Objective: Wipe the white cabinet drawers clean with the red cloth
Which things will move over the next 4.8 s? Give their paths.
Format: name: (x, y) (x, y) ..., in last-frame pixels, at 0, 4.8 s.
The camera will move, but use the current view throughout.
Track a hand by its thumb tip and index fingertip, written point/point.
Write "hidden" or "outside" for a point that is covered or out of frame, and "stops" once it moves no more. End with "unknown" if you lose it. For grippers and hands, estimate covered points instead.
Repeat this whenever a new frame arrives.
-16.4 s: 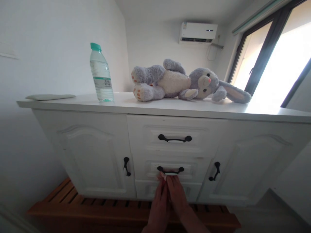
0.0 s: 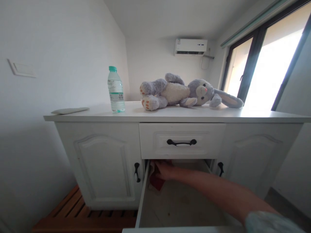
red cloth with white trim: (156, 179) (273, 217)
white drawer with black handle: (184, 229) (193, 231)
right hand: (156, 178)/(154, 167) outside/(295, 221)

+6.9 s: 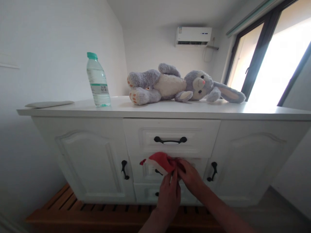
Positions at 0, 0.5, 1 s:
red cloth with white trim: (161, 162) (192, 174) (153, 184)
left hand: (175, 183)/(177, 167) (201, 186)/(200, 169) (159, 192)/(161, 181)
right hand: (179, 170)/(174, 163) (206, 182)/(200, 177) (167, 187)/(164, 186)

